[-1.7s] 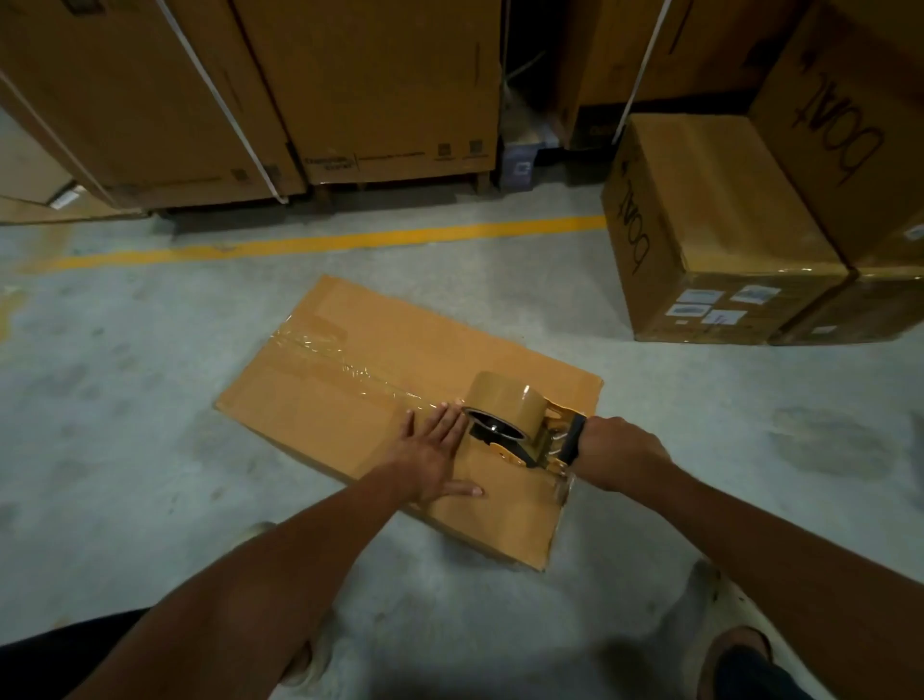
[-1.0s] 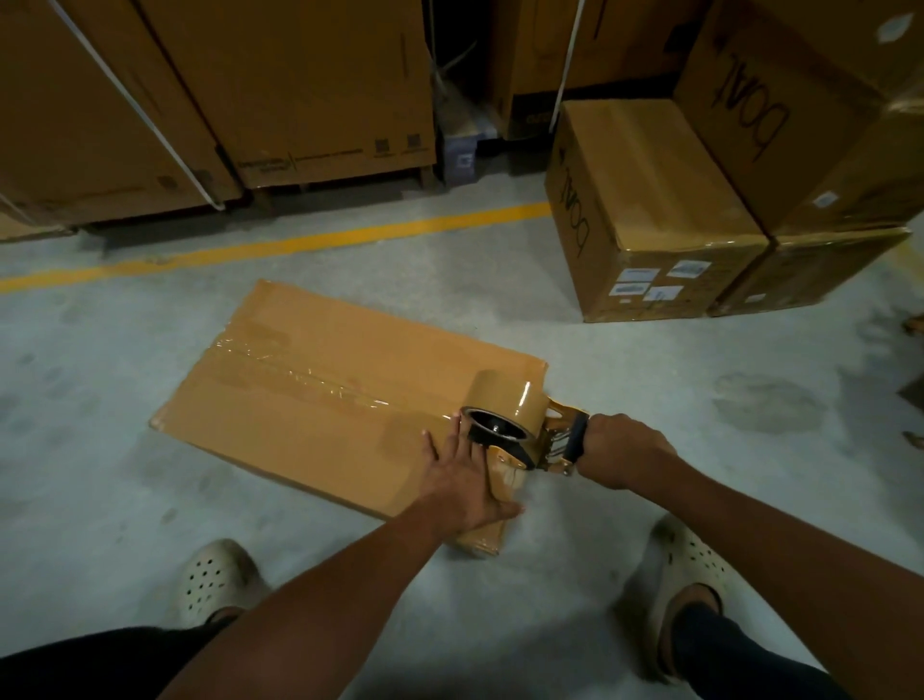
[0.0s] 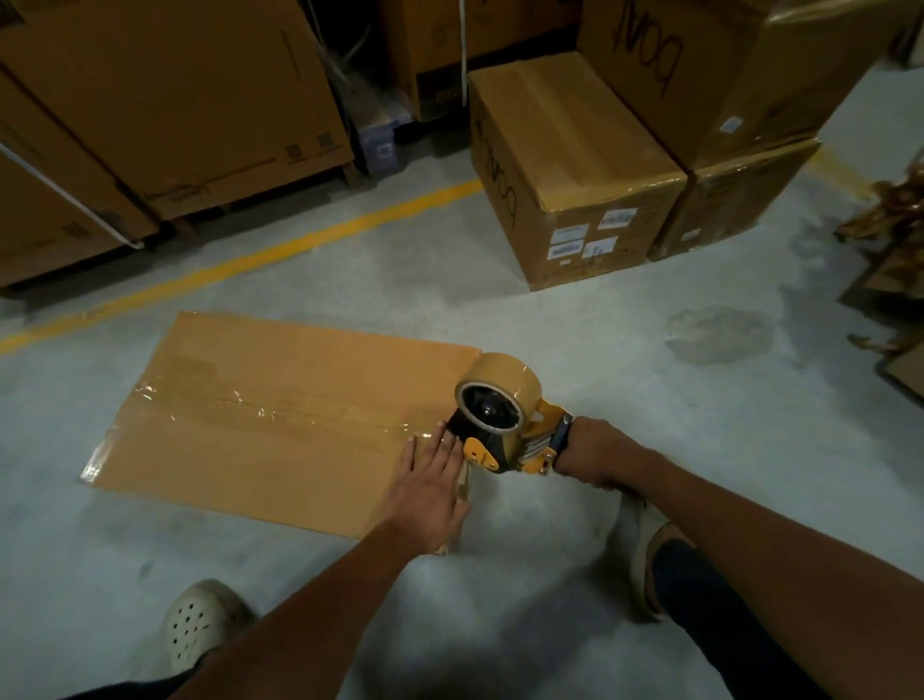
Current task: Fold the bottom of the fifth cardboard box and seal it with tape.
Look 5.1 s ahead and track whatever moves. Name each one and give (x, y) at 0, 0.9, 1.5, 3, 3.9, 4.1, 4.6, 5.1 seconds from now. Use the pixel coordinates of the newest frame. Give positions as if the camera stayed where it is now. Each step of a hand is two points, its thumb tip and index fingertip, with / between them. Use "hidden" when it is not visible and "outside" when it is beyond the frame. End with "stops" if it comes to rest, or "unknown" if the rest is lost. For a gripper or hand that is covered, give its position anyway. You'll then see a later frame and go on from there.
brown cardboard box: (296, 421) (296, 421) (296, 421) (296, 421) (296, 421) (296, 421) (327, 409) (386, 394)
orange tape dispenser with brown tape roll: (510, 426) (552, 411) (562, 442) (574, 438) stops
left hand: (463, 501)/(451, 450) (475, 426)/(482, 386) (469, 430)/(479, 380) (386, 474)/(394, 424) (248, 427)/(253, 396) (194, 408)/(187, 386) (189, 429)/(166, 406) (251, 456)/(224, 433)
right hand: (554, 462)/(561, 464) (554, 455)/(561, 460) (538, 462)/(549, 475) (418, 460)/(433, 416) (277, 472)/(295, 420) (233, 463)/(246, 412) (251, 456)/(276, 403) (363, 491)/(328, 422)

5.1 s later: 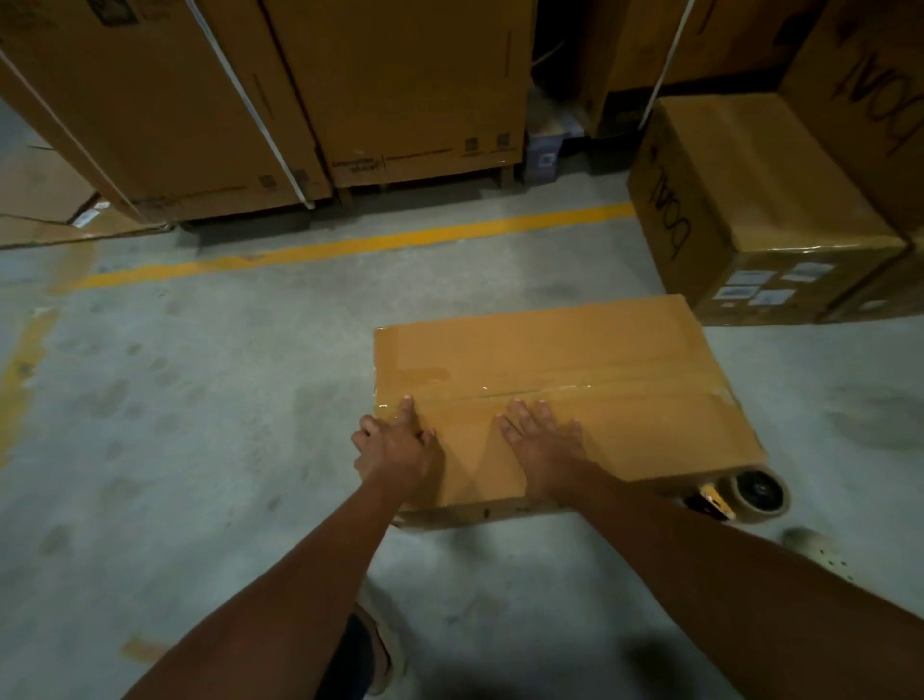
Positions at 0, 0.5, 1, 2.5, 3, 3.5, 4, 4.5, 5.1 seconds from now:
brown cardboard box: (556, 397) (588, 416) (599, 451) (550, 332) stops
orange tape dispenser with brown tape roll: (736, 497) (736, 497) (736, 497) (736, 497) (751, 473) (797, 433) (726, 491) (735, 582) (699, 494)
left hand: (431, 426)/(404, 397) (483, 509)/(465, 488) (476, 570)/(483, 558) (603, 435)/(610, 420) (636, 393)/(624, 371) (655, 411)/(634, 386) (540, 449)/(585, 484) (569, 466)/(589, 463) (526, 494)/(539, 482)
right hand: (530, 487)/(504, 411) (585, 541)/(567, 497) (630, 597)/(623, 524) (641, 486)/(642, 475) (696, 476)/(702, 487) (748, 485)/(759, 493) outside/(764, 643) (686, 699)/(701, 677) (656, 571)/(656, 611)

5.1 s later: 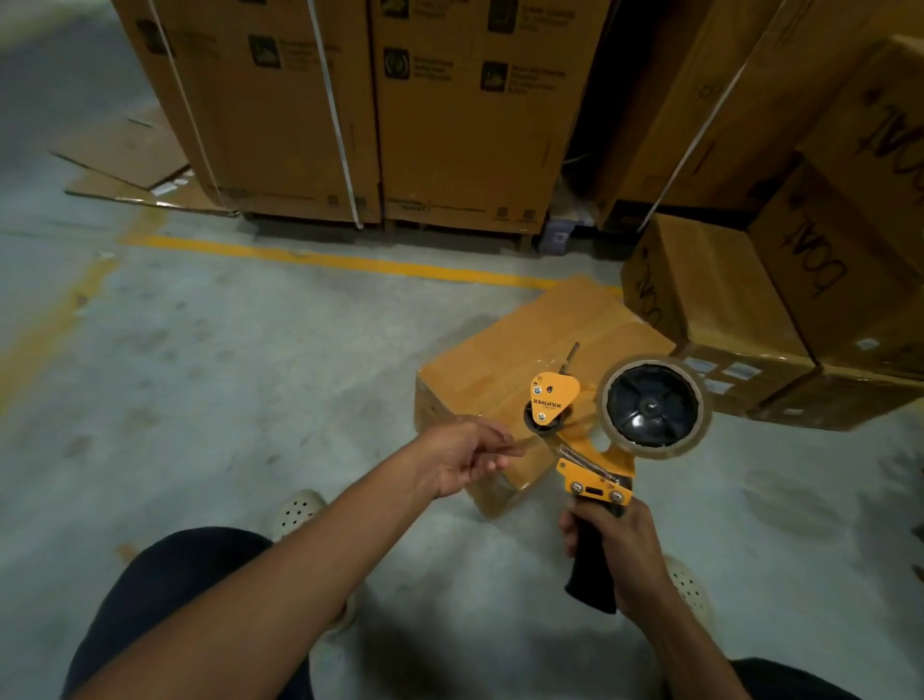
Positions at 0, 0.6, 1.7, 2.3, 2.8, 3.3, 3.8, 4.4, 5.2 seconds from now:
orange tape dispenser with brown tape roll: (603, 455) (568, 463) (466, 386) (464, 390) (463, 389) (460, 386) (475, 404) (484, 416) (497, 432)
left hand: (499, 446)/(509, 438) (473, 415)/(486, 413) (420, 359)/(425, 362) (413, 365)/(418, 368) (416, 364)/(422, 366) (423, 372)/(418, 370) (420, 375)/(419, 371) (455, 382)/(445, 357) (449, 379)/(442, 365)
right hand: (570, 503)/(564, 516) (560, 522)/(560, 521) (479, 426)/(482, 429) (475, 430)/(479, 433) (473, 428)/(476, 429) (472, 427)/(476, 429) (493, 451)/(500, 456) (504, 461)/(511, 467) (522, 482)/(530, 487)

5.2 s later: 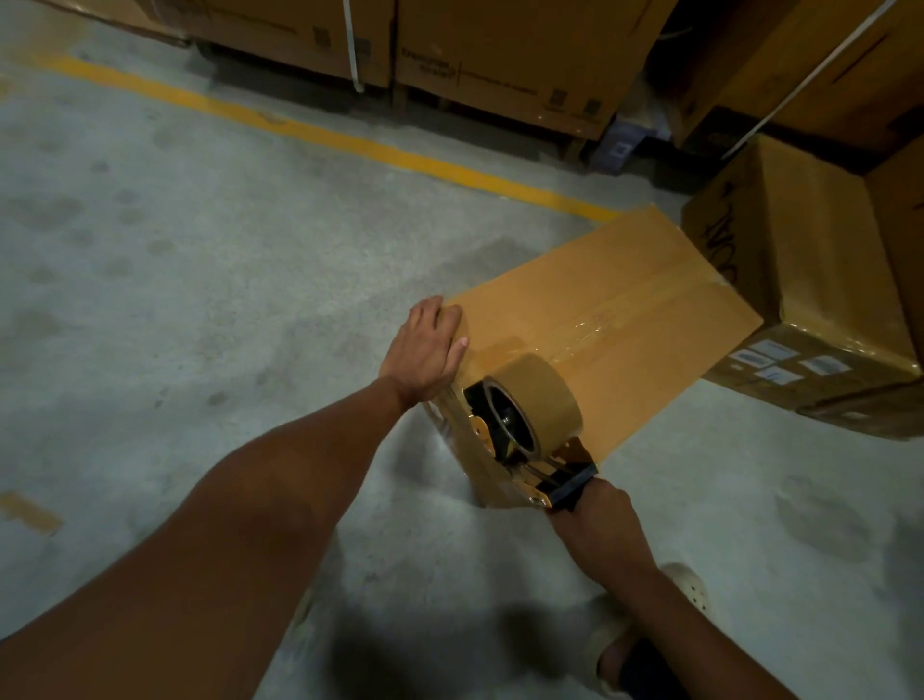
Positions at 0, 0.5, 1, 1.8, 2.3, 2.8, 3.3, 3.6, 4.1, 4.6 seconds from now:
orange tape dispenser with brown tape roll: (531, 437) (556, 470) (548, 469) (588, 537) (607, 526) (623, 584) (665, 556) (650, 534) (627, 554) (627, 537)
left hand: (464, 338)/(455, 314) (476, 346)/(462, 313) (504, 413)/(481, 352) (515, 403)/(479, 352) (525, 411)/(507, 361) (559, 455)/(540, 401) (568, 485)/(562, 436) (575, 485)/(567, 433) (578, 486)/(571, 439) (513, 394)/(486, 352)
right hand: (552, 505)/(568, 523) (586, 541)/(589, 551) (576, 543)/(581, 545) (615, 607)/(631, 631) (620, 601)/(645, 622) (631, 644)/(638, 670) (628, 581)/(630, 591) (614, 550)/(613, 554) (624, 546)/(624, 555) (522, 436)/(524, 416)

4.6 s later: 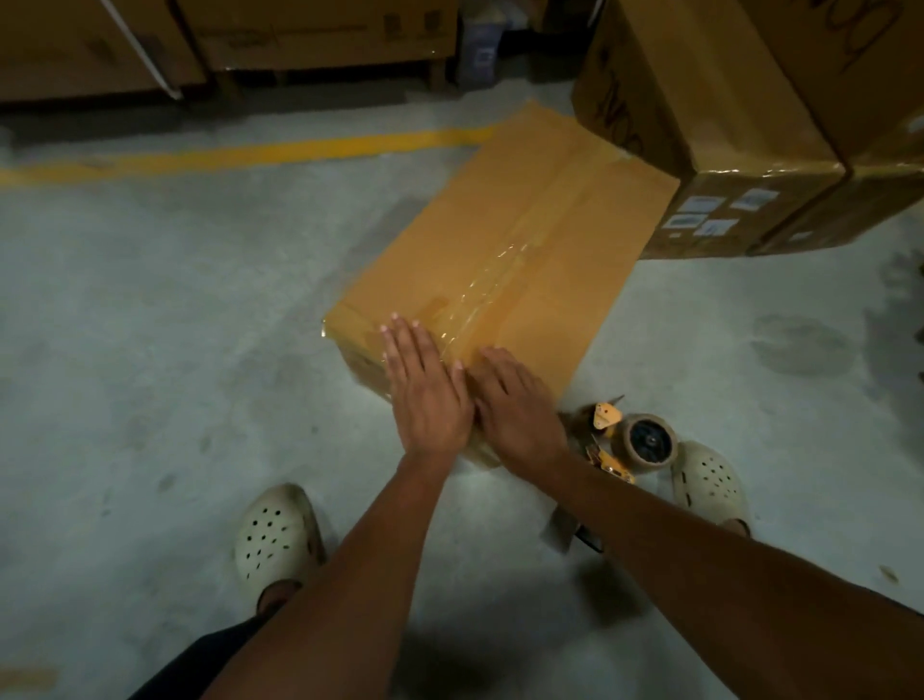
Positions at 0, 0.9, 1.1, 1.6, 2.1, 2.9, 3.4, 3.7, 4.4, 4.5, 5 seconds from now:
brown cardboard box: (505, 267) (505, 267) (505, 267) (505, 267) (505, 267) (505, 267) (468, 266) (440, 268) (385, 311) (388, 308) (381, 352)
left hand: (451, 356)/(408, 324) (383, 317)/(330, 323) (363, 306)/(306, 305) (337, 293)/(322, 294) (342, 295)/(314, 289) (429, 329)/(408, 290) (480, 306)/(463, 272) (514, 346)/(465, 284) (425, 387)/(394, 333) (453, 374)/(414, 322) (512, 388)/(464, 355)
right hand: (475, 394)/(474, 371) (443, 411)/(465, 378) (418, 400)/(412, 348) (386, 365)/(375, 320) (456, 416)/(444, 374) (483, 367)/(498, 331) (469, 345)/(524, 343) (530, 330)/(531, 327) (518, 353)/(549, 319) (529, 351)/(581, 317) (560, 418)/(603, 398)

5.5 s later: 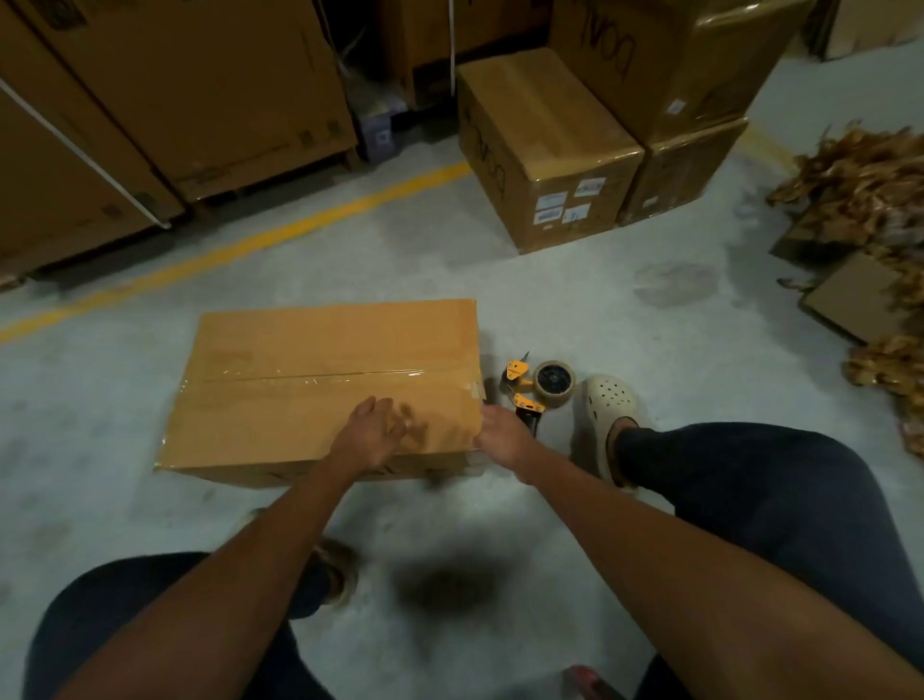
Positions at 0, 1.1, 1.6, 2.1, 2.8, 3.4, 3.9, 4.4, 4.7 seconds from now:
orange tape dispenser with brown tape roll: (533, 395) (532, 400) (535, 396) (542, 320) (534, 380) (566, 387) (549, 389) (559, 346) (542, 321)
left hand: (406, 425)/(390, 409) (487, 364)/(475, 334) (484, 353)/(476, 320) (460, 303)/(470, 307) (439, 435)/(455, 424) (459, 475)/(466, 470) (439, 427)/(456, 420) (472, 320)/(479, 321) (474, 282)/(484, 280)
right hand: (470, 448)/(465, 431) (527, 418)/(526, 422) (511, 411)/(513, 413) (526, 354)/(530, 355) (548, 486)/(556, 488) (579, 495)/(586, 494) (571, 484)/(578, 480) (546, 390)/(547, 398) (523, 348)/(522, 355)

